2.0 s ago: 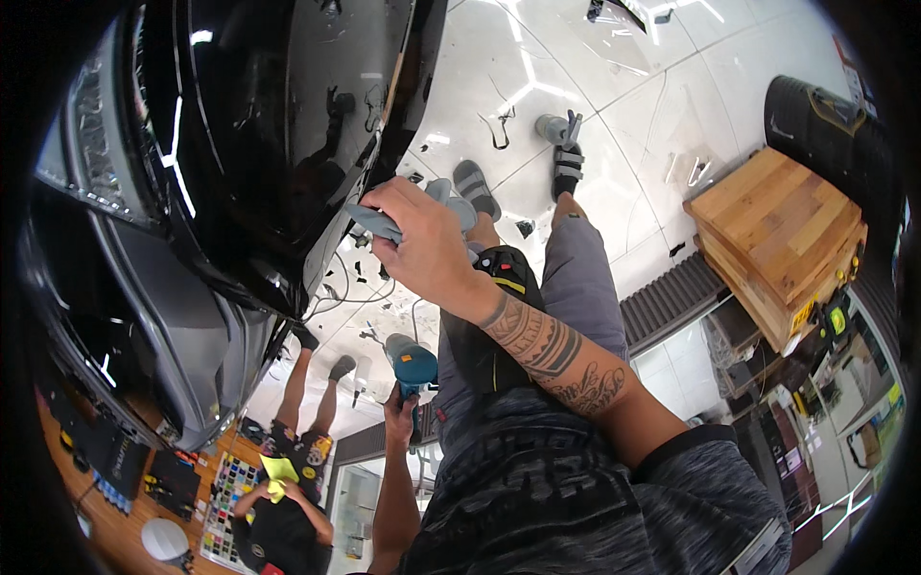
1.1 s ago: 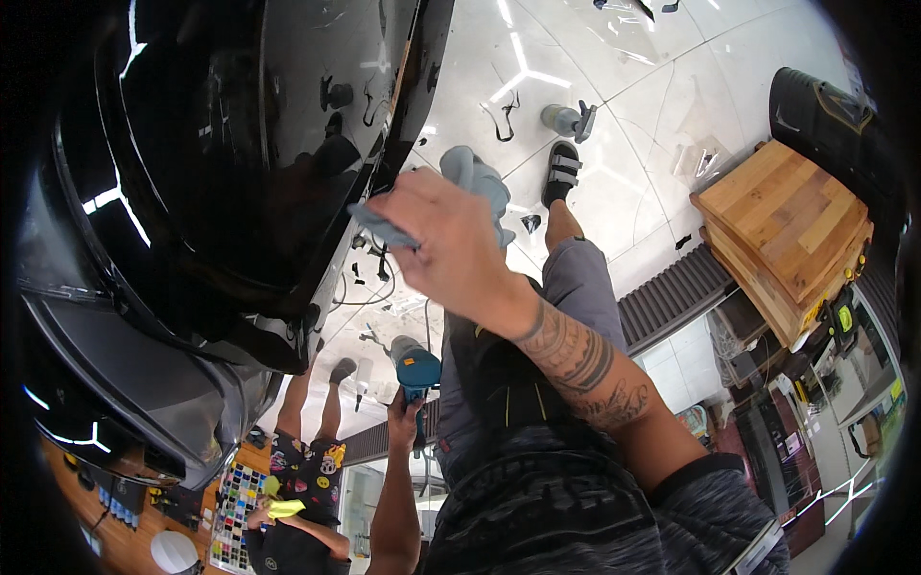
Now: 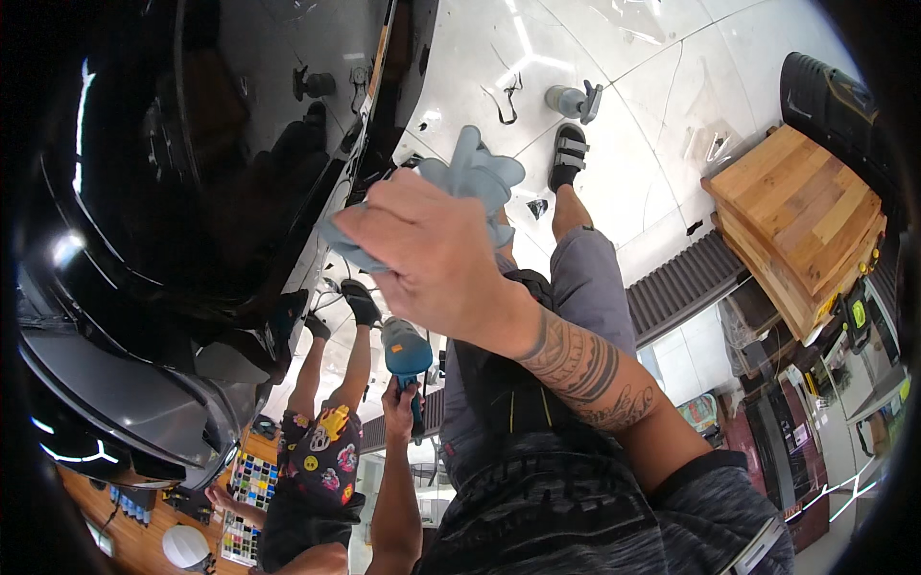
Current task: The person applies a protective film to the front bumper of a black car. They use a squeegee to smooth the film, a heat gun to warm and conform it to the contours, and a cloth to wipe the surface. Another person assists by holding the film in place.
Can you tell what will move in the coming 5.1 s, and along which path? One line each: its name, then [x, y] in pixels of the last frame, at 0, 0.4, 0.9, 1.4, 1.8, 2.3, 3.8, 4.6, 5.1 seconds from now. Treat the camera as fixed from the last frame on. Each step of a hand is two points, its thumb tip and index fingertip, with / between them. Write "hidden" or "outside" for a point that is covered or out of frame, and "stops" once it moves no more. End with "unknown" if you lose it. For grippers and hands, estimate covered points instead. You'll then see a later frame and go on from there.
gray cloth: [469, 178] [472, 165] [457, 158] [461, 156] [466, 167] [460, 166] [463, 137] [464, 147] [467, 145]
right hand: [377, 250]/[353, 228] [377, 239]/[357, 216] [378, 223]/[347, 192] [378, 225]/[350, 198] [373, 229]/[343, 202] [369, 235]/[354, 220] [372, 205]/[355, 185] [362, 225]/[344, 207] [367, 221]/[353, 208]

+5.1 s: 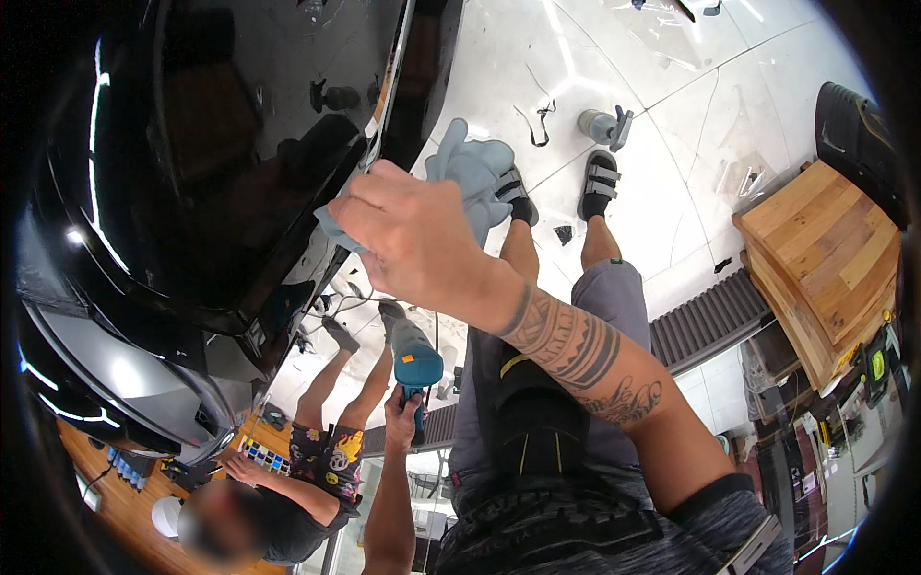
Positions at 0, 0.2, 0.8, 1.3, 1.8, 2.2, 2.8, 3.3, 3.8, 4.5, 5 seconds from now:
gray cloth: [468, 170] [472, 156] [509, 133] [473, 226] [490, 146] [470, 220] [472, 194] [467, 157] [537, 150] [447, 148] [485, 193]
teal heat gun: [414, 361] [417, 363] [418, 361] [416, 400] [413, 365] [414, 373] [416, 374] [409, 369] [400, 367] [396, 360] [390, 390]
left hand: [418, 396]/[418, 388] [417, 395]/[418, 389] [418, 396]/[418, 387] [420, 399]/[421, 395] [414, 399]/[414, 392] [413, 403]/[413, 397] [418, 408]/[417, 402] [411, 405]/[412, 402] [402, 398]/[403, 397] [398, 390]/[399, 387] [398, 390]/[398, 382]
right hand: [363, 239]/[349, 226] [368, 207]/[353, 196] [424, 172]/[402, 146] [366, 304]/[350, 267] [396, 159]/[386, 135] [374, 227]/[356, 191] [395, 201]/[374, 177] [405, 203]/[396, 168] [434, 155]/[429, 133] [431, 165]/[430, 154] [386, 250]/[386, 213]

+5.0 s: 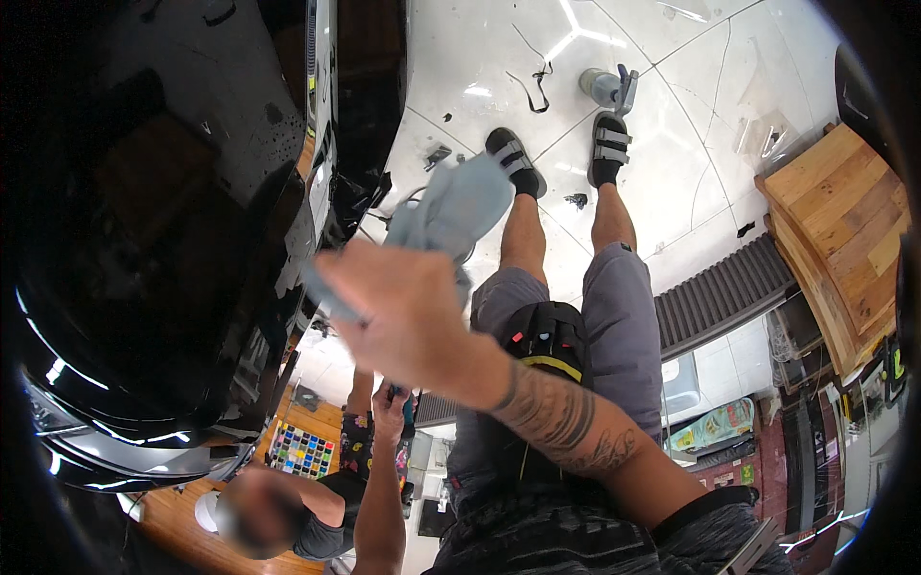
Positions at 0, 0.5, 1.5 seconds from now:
gray cloth: [443, 216] [419, 194] [435, 176]
teal heat gun: [397, 391] [403, 365] [396, 356]
right hand: [339, 300]/[328, 265] [315, 254]/[313, 228] [327, 238]/[313, 204]

